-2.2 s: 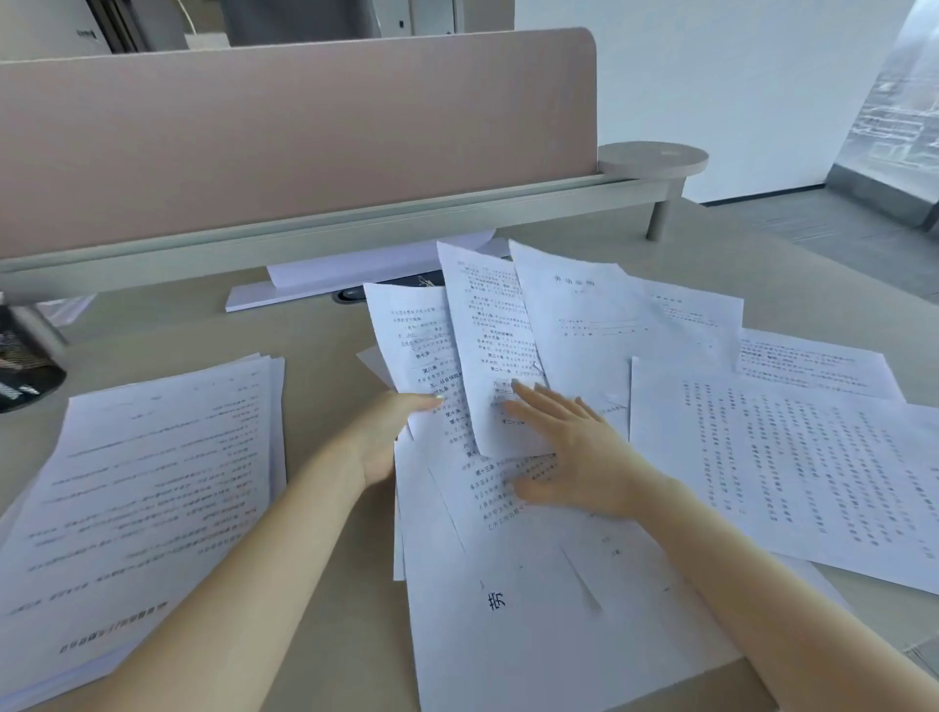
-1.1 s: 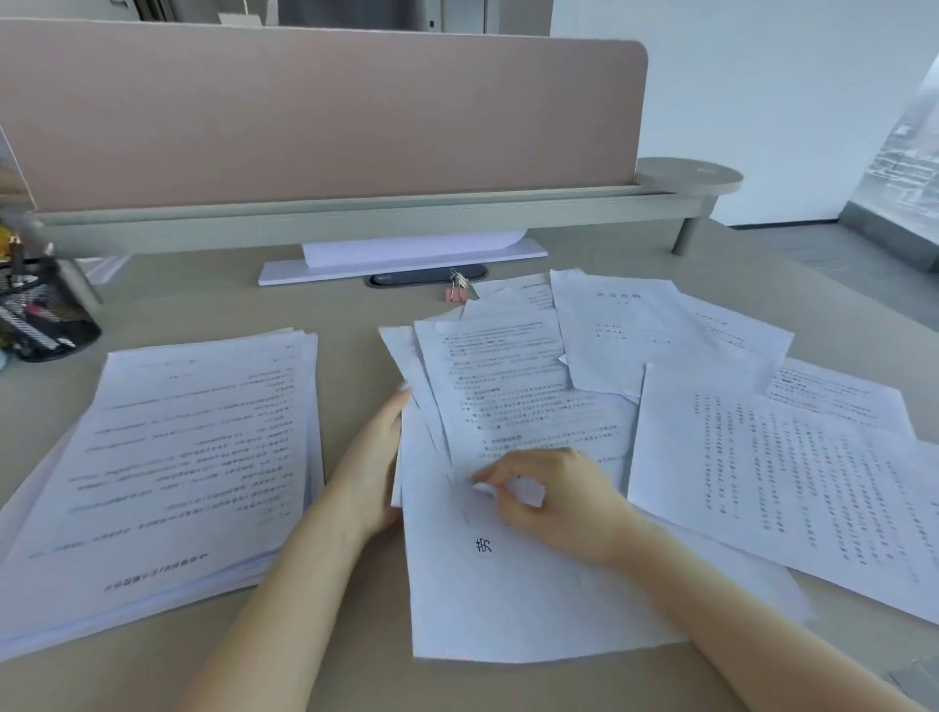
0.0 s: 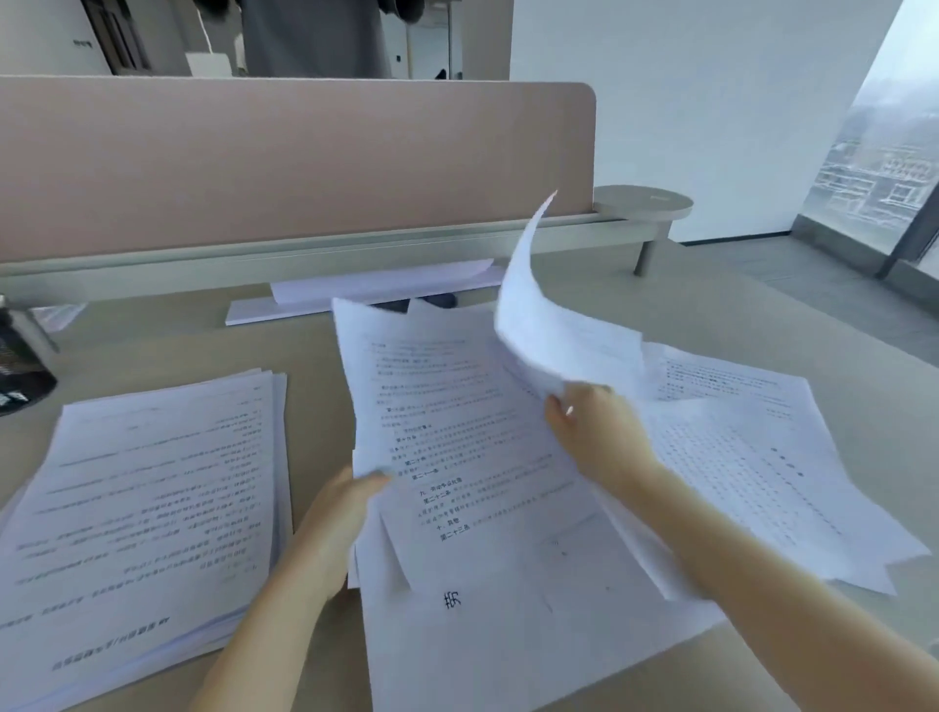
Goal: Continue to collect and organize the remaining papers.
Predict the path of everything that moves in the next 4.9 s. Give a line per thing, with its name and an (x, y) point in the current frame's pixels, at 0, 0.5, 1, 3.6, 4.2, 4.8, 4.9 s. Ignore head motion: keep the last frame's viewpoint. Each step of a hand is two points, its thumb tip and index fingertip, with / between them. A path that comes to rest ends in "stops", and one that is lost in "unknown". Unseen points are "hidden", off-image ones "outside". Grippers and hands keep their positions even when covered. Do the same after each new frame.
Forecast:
stack of printed papers: (469, 455) (451, 484) (439, 483) (347, 500) (332, 535) (368, 544) (358, 540)
left hand: (398, 461)/(405, 443) (391, 482)/(399, 461) (392, 486)/(402, 466) (222, 507)/(235, 473) (234, 499)/(230, 460) (233, 498)/(239, 470) (211, 490)/(221, 468)
right hand: (561, 394)/(580, 421) (532, 553)/(520, 475) (543, 487)/(532, 490) (515, 410)/(500, 409) (442, 413)/(432, 418) stops

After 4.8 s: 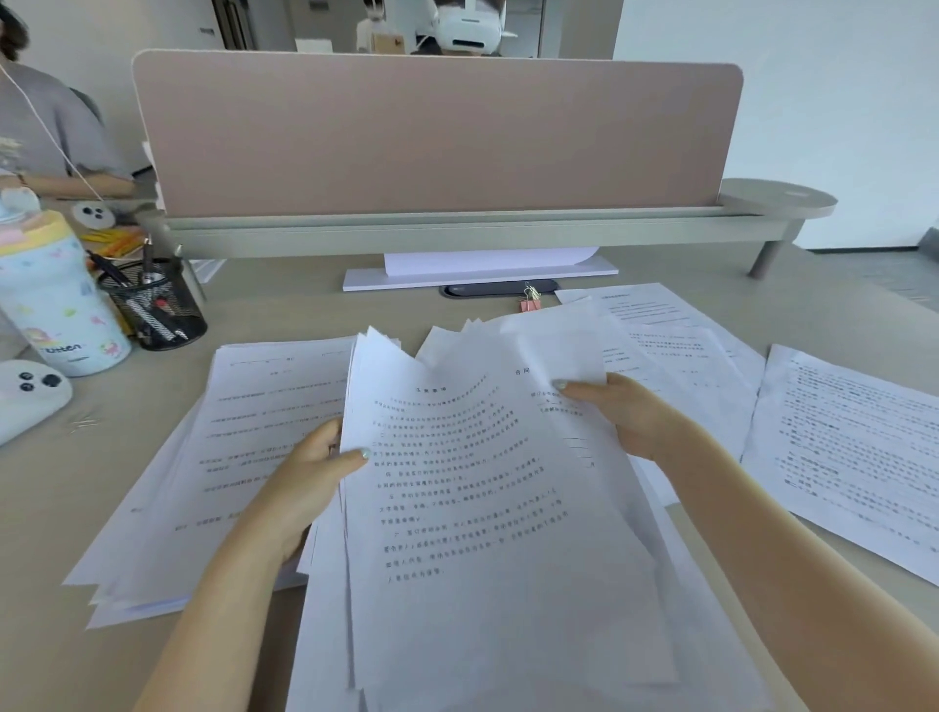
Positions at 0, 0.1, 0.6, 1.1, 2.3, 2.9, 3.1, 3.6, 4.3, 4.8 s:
stack of printed papers: (484, 506) (475, 501) (463, 504) (450, 507) (548, 500) (560, 469) (566, 475) (555, 488) (546, 460) (680, 335)
left hand: (370, 445)/(380, 420) (354, 434)/(365, 415) (358, 423)/(374, 399) (368, 405)/(382, 387) (391, 418)/(407, 414) (388, 450)/(394, 447) (386, 461)/(404, 446) (396, 355)/(403, 372) (285, 435)/(300, 423) (285, 415)/(293, 405)
right hand: (553, 390)/(542, 393) (551, 392)/(546, 396) (534, 374)/(520, 396) (523, 401)/(506, 389) (517, 398)/(507, 383) (624, 387)/(619, 385) (605, 373)/(595, 353) (586, 397)/(548, 386) (572, 366)/(561, 356) (647, 295)/(618, 307)

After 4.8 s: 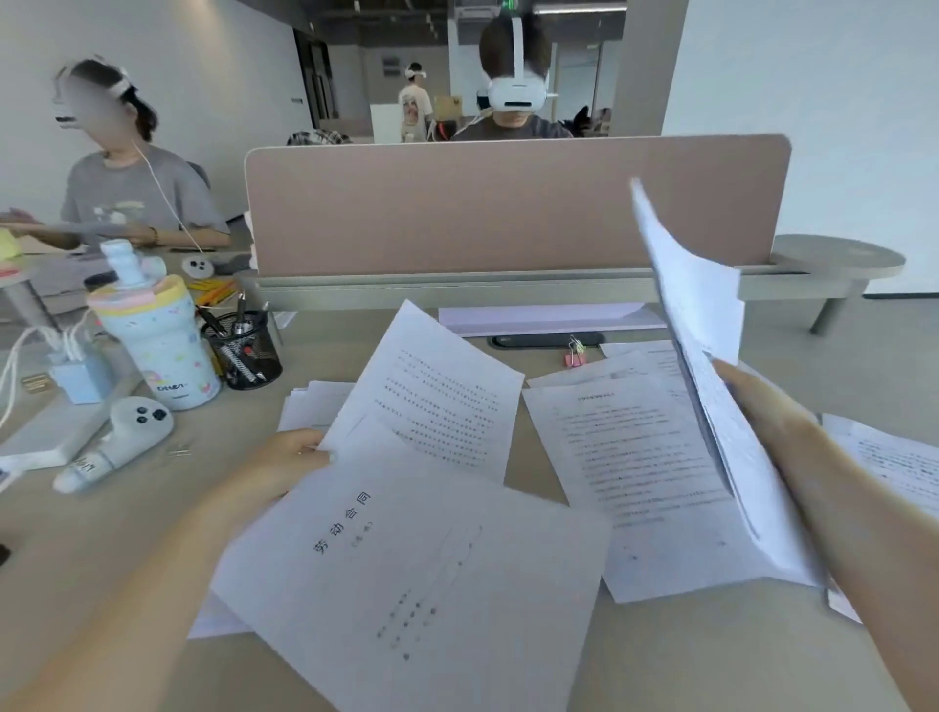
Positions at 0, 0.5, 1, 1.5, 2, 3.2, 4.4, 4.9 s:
stack of printed papers: (719, 404) (506, 541) (471, 499) (451, 502) (575, 276) (456, 432) (400, 478) (409, 459)
left hand: (344, 457)/(351, 449) (380, 402)/(386, 412) (296, 509)/(322, 510) (389, 453)/(400, 423) (512, 313)/(493, 282) (382, 408)/(382, 382) (319, 451)/(313, 438) (396, 459)/(374, 423)
right hand: (685, 363)/(659, 369) (494, 450)/(483, 432) (553, 428)/(549, 420) (528, 414)/(529, 422) (660, 276)/(655, 276) (530, 414)/(520, 394) (478, 427)/(479, 420) (537, 447)/(530, 421)

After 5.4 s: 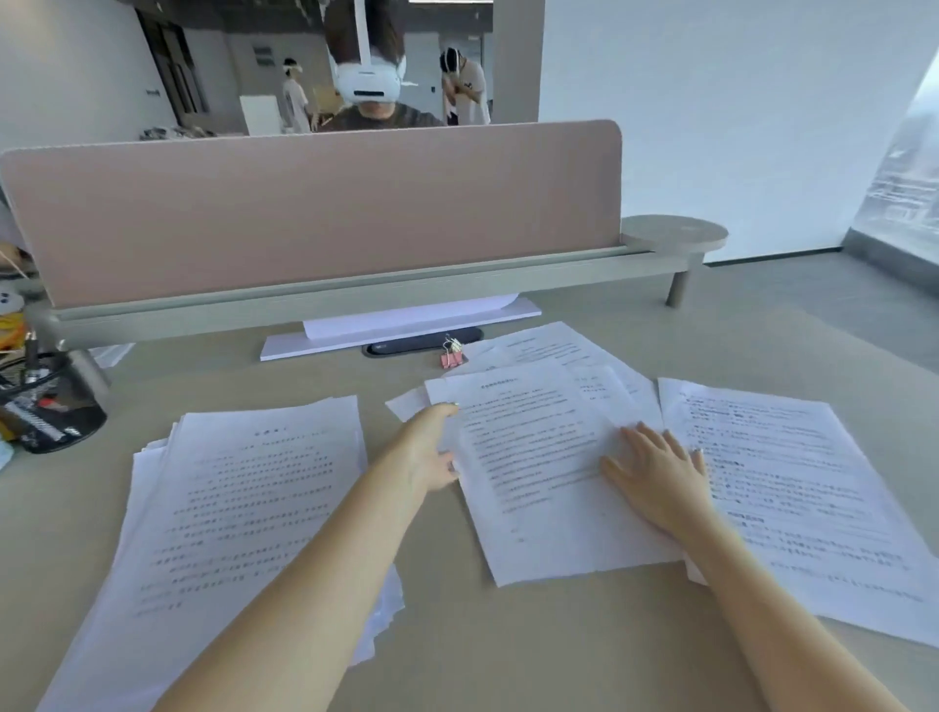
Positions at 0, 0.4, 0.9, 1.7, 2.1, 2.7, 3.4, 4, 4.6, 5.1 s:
bunch of loose printed sheets: (565, 455) (582, 447) (606, 422) (603, 472) (577, 491) (521, 365) (509, 403) (426, 305) (471, 544) (502, 496)
left hand: (465, 412)/(464, 411) (491, 403)/(487, 412) (532, 390)/(530, 391) (512, 450)/(520, 436) (502, 452)/(517, 426) (434, 376)/(433, 335) (424, 345)/(439, 318) (334, 261)/(336, 247) (378, 481)/(393, 481) (432, 421)/(442, 400)
right hand: (606, 452)/(623, 424) (642, 431)/(650, 413) (656, 424)/(652, 410) (559, 452)/(574, 424) (572, 402)/(590, 387) (620, 356)/(619, 329) (600, 349)/(594, 346) (604, 419)/(596, 425) (659, 435)/(681, 444) (596, 478)/(610, 455)

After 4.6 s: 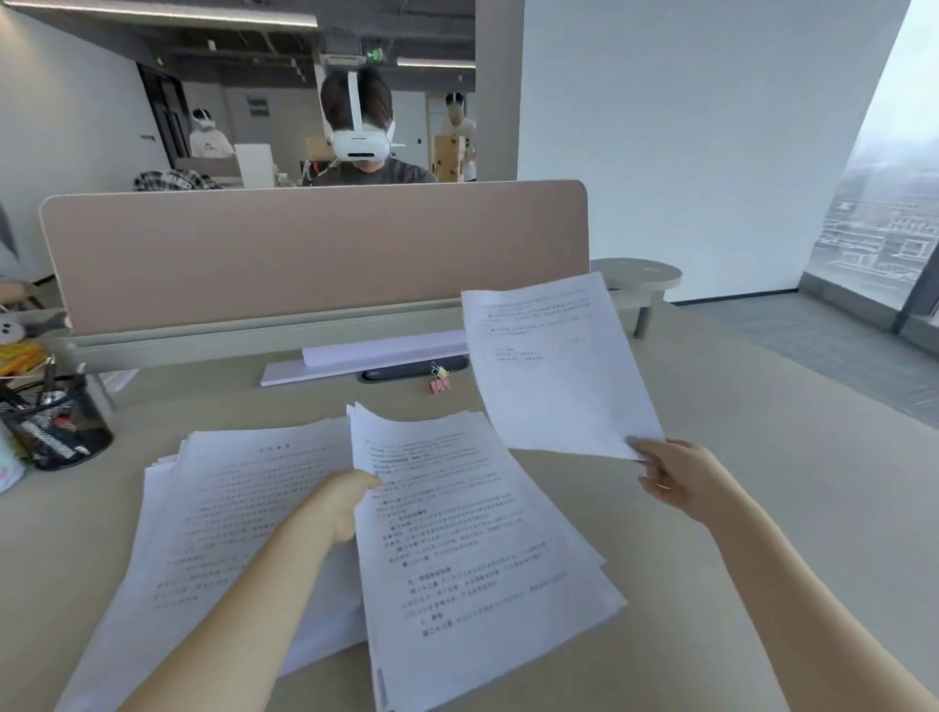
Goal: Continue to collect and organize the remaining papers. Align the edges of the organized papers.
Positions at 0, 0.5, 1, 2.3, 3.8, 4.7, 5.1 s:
stack of printed papers: (227, 536) (227, 536) (227, 536) (370, 539) (369, 376) (412, 535) (412, 552)
bunch of loose printed sheets: (462, 536) (487, 488) (505, 363) (362, 516) hidden hidden hidden
left hand: (376, 489)/(390, 490) (427, 431)/(435, 413) (441, 373)/(432, 354) (291, 464)/(294, 481) (249, 362)/(258, 351) (314, 495)/(316, 501) (327, 491)/(315, 498)
right hand: (624, 443)/(642, 449) (571, 481)/(583, 463) (571, 387)/(563, 371) (448, 493)/(445, 481) (428, 363)/(423, 367) (443, 461)/(446, 468) (470, 482)/(462, 480)

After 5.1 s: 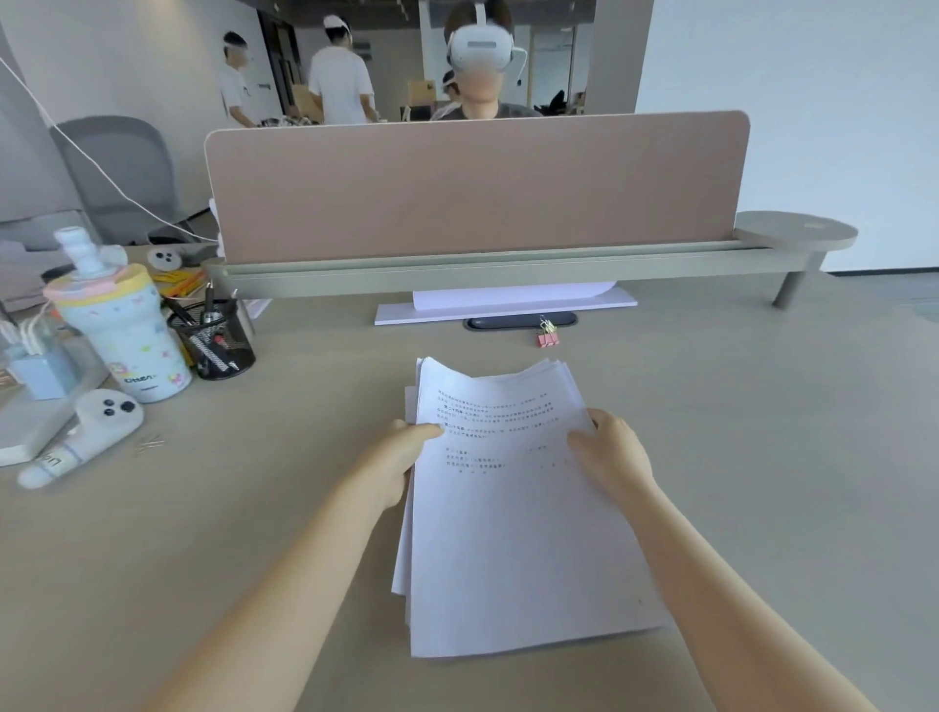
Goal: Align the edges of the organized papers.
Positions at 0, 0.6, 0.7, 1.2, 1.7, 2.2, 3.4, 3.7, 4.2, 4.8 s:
stack of printed papers: (514, 499) (510, 493) (513, 493) (521, 294) (507, 339) (503, 328) (502, 310) (492, 314) (500, 331) (501, 325)
left hand: (443, 429)/(431, 435) (441, 420)/(434, 416) (441, 423)/(455, 429) (446, 276)/(453, 276) (448, 344)/(443, 325) (444, 332)/(443, 314) (418, 336)/(424, 334) (413, 359)/(406, 337) (409, 367)/(414, 355) (434, 244)/(418, 193)
right hand: (583, 441)/(573, 438) (586, 441)/(574, 421) (585, 431)/(576, 411) (612, 279)/(592, 270) (577, 334)/(570, 314) (585, 283)/(581, 260) (563, 294)/(555, 296) (547, 326)/(539, 330) (547, 343)/(542, 337) (548, 342)/(538, 348)

